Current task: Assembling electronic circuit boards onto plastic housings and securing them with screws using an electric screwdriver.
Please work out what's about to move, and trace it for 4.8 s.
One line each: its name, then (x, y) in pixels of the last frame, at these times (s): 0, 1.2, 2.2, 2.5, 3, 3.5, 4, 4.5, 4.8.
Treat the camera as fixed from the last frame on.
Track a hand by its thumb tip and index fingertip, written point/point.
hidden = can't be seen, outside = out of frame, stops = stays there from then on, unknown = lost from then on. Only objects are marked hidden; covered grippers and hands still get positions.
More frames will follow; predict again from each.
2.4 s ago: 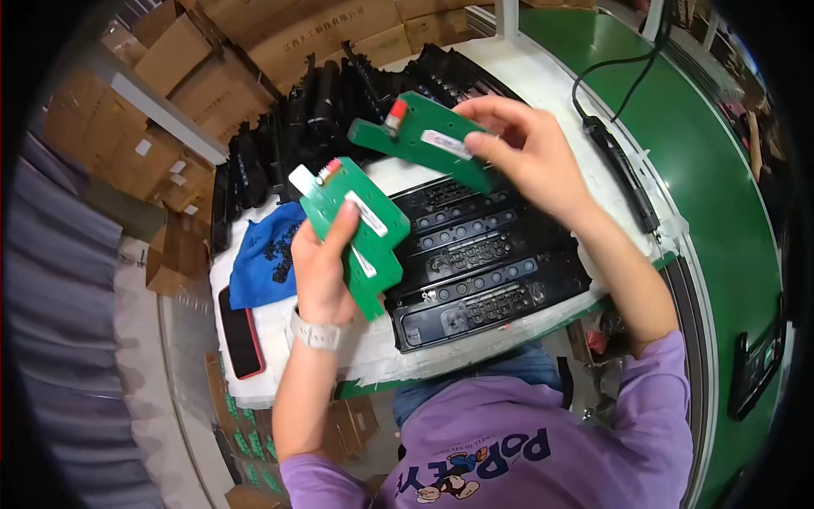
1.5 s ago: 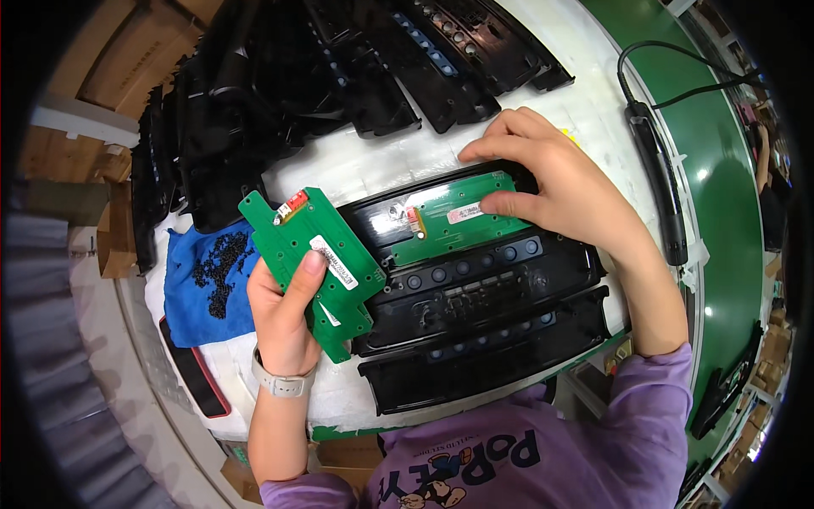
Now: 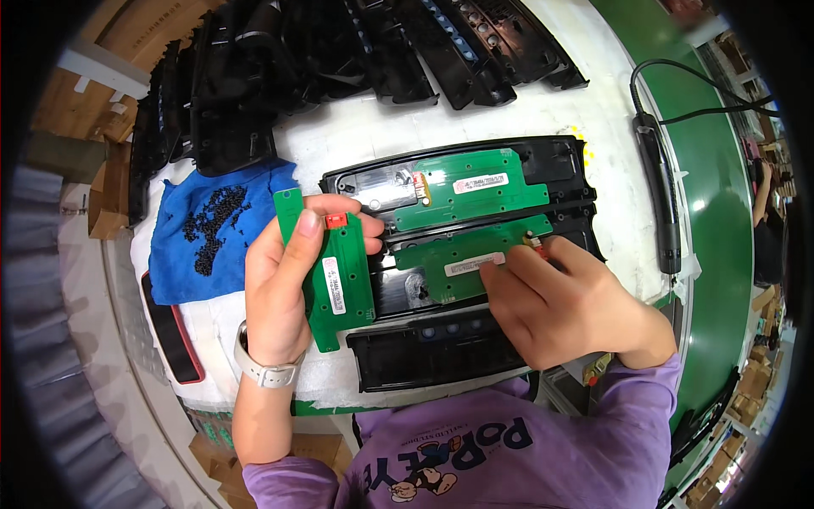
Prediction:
green circuit board: (333, 276) (412, 365) (474, 324) (482, 328) stops
blue cloth: (214, 232) (214, 232) (214, 232) (214, 232) (239, 209) (233, 218) (240, 228) (217, 240) (216, 236)
left hand: (305, 205)/(349, 203) (377, 266)/(461, 287) (431, 292)/(436, 281) (256, 263)/(262, 243) (161, 218)/(158, 222) (174, 210)/(159, 199) (184, 221)/(176, 205) (151, 220)/(137, 205) (162, 227)/(161, 219)
right hand: (529, 313)/(538, 301) (489, 375)/(463, 382) (501, 356)/(496, 344) (510, 360)/(500, 347) (375, 292)/(345, 271) (308, 203)/(321, 190) (196, 183)/(188, 173) (168, 176)/(151, 171) (289, 200)/(308, 177)

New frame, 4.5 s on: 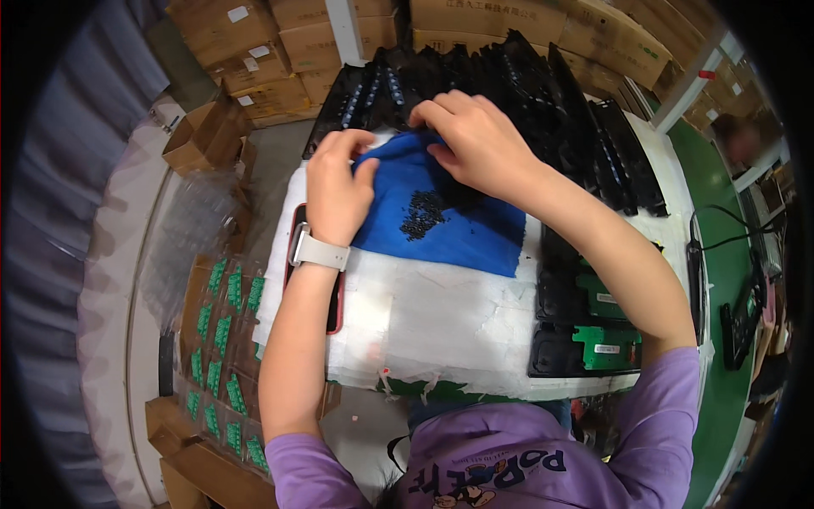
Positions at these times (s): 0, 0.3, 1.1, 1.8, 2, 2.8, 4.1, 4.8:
blue cloth: (439, 216) (445, 213) (421, 211) (472, 206) stops
black electric screwdriver: (697, 290) (697, 290) (697, 290) (699, 274) (699, 270) (745, 270) (751, 217) (709, 191)
left hand: (370, 164)/(371, 142) (406, 174)/(406, 168) (416, 196)/(422, 183) (423, 187)/(422, 182) (428, 171)/(430, 178) (589, 234)/(592, 236) (596, 249)/(596, 261) (547, 201)/(554, 211)
right hand: (442, 143)/(432, 129) (516, 218)/(535, 210) (465, 190)/(469, 180) (678, 238)/(681, 239) (687, 283)/(695, 288) (749, 261)/(728, 228) (737, 202)/(716, 187) (669, 182)/(661, 168)

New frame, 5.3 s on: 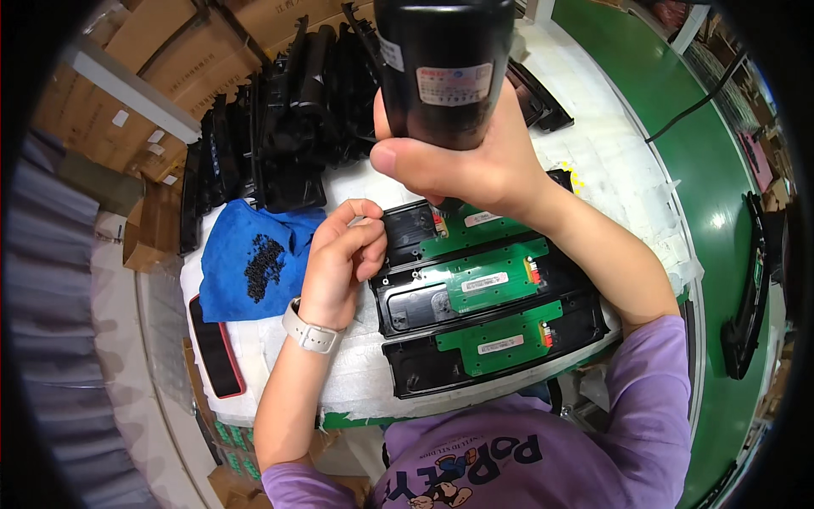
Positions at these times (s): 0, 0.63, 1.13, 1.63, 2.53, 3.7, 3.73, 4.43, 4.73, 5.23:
black electric screwdriver: (445, 83) (589, 122) (561, 130) (519, 135) (400, 181) (582, 139) (583, 139) (534, 110) (506, 111) (613, 131)
left hand: (374, 214)/(382, 215) (401, 237)/(404, 236) (414, 253)/(416, 242) (354, 211)/(373, 202) (392, 225)/(390, 208) (422, 258)/(423, 253) (423, 259)/(425, 253) (393, 227)/(400, 226) (393, 224)/(403, 227) (417, 251)/(423, 235)
right hand: (382, 161)/(404, 145) (584, 44)/(533, 58) (606, 47)/(537, 28) (416, 201)/(424, 159) (356, 295)/(351, 227) (620, 48)/(551, 29) (623, 50)/(554, 31) (444, 169)/(459, 163) (432, 198)/(448, 177) (675, 56)/(633, 17)

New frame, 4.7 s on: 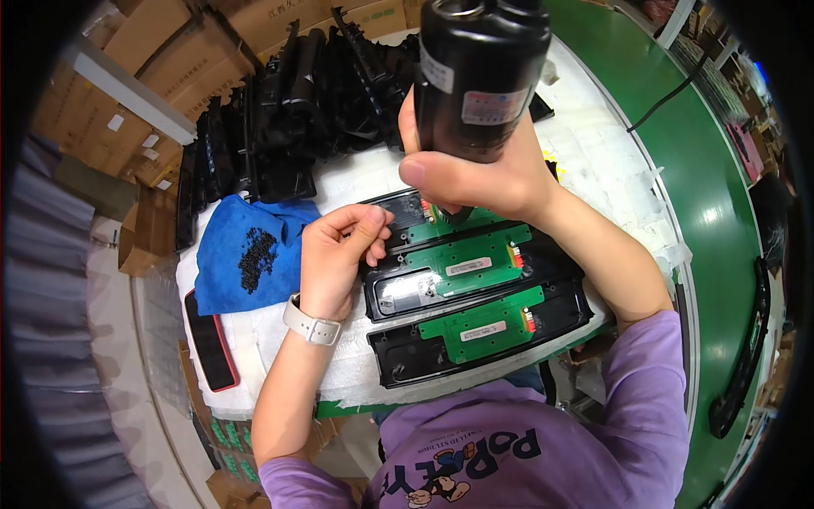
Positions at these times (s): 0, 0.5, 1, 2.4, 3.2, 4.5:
black electric screwdriver: (473, 95) (573, 105) (550, 119) (566, 122) (583, 118) (481, 72)
left hand: (379, 212)/(389, 215) (401, 235)/(406, 221) (406, 248)/(406, 229) (379, 211)/(389, 219) (415, 241)/(416, 244) (370, 201)/(381, 197)
right hand: (408, 174)/(424, 158) (630, 32)/outside (580, 36)/(516, 24) (480, 200)/(470, 159) (626, 61)/(551, 39) (424, 122)/(441, 122)

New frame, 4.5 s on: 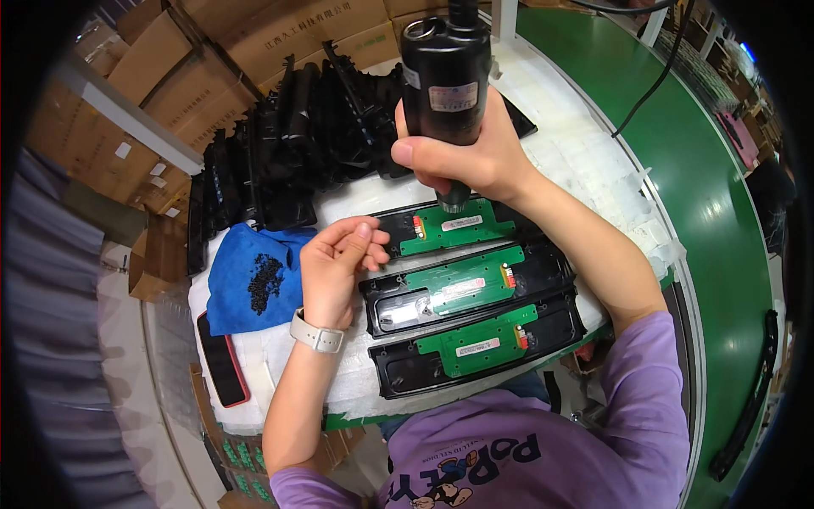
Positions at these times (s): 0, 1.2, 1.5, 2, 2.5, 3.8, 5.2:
black electric screwdriver: (446, 102) (512, 132) (511, 131) (524, 136) (526, 132) (544, 105) (574, 175)
left hand: (365, 225)/(375, 221) (388, 245)/(404, 241) (394, 252)/(402, 247) (393, 259)/(399, 256) (410, 256)/(419, 239) (347, 222)/(385, 221) (434, 294)/(433, 275)
right hand: (399, 153)/(416, 151) (532, 75)/(462, 80) (532, 64)/(484, 76) (559, 65)/(487, 56) (539, 53)/(513, 82) (488, 119)/(472, 106) (630, 136)/(565, 111)

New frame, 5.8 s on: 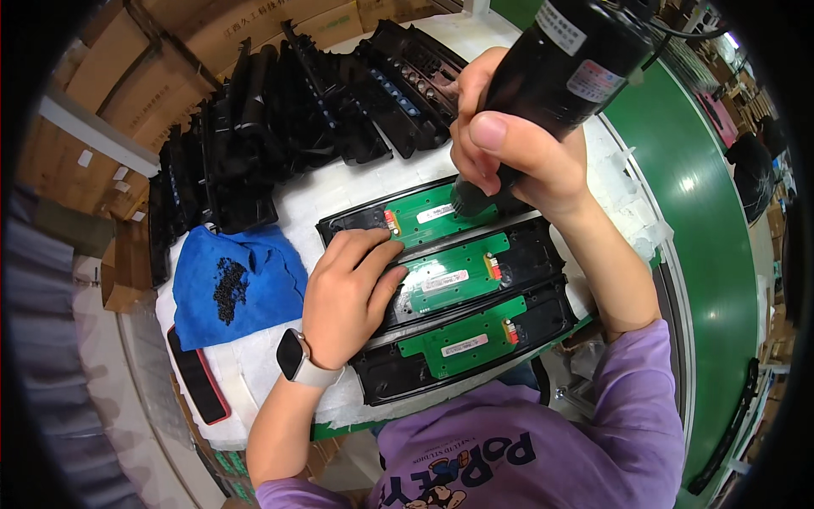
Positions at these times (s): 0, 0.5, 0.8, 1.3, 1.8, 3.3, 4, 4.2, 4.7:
black electric screwdriver: (541, 92) (512, 91) (539, 116) (545, 114) (589, 114) (526, 122) (507, 131) (590, 150) (581, 177)
left hand: (398, 271)/(396, 247) (394, 263)/(398, 246) (373, 253)/(376, 225) (236, 270)/(231, 266) (224, 232)/(241, 224) (398, 280)/(401, 272) (400, 281)/(404, 277) (387, 272)/(388, 265) (401, 287)/(402, 277)
right hand: (472, 123)/(468, 108) (440, 147)/(456, 132) (487, 143)/(476, 104) (523, 135)/(493, 101) (568, 111)/(514, 75) (475, 129)/(463, 127) (436, 223)/(436, 171) (620, 139)/(525, 98) (656, 118)/(570, 79)

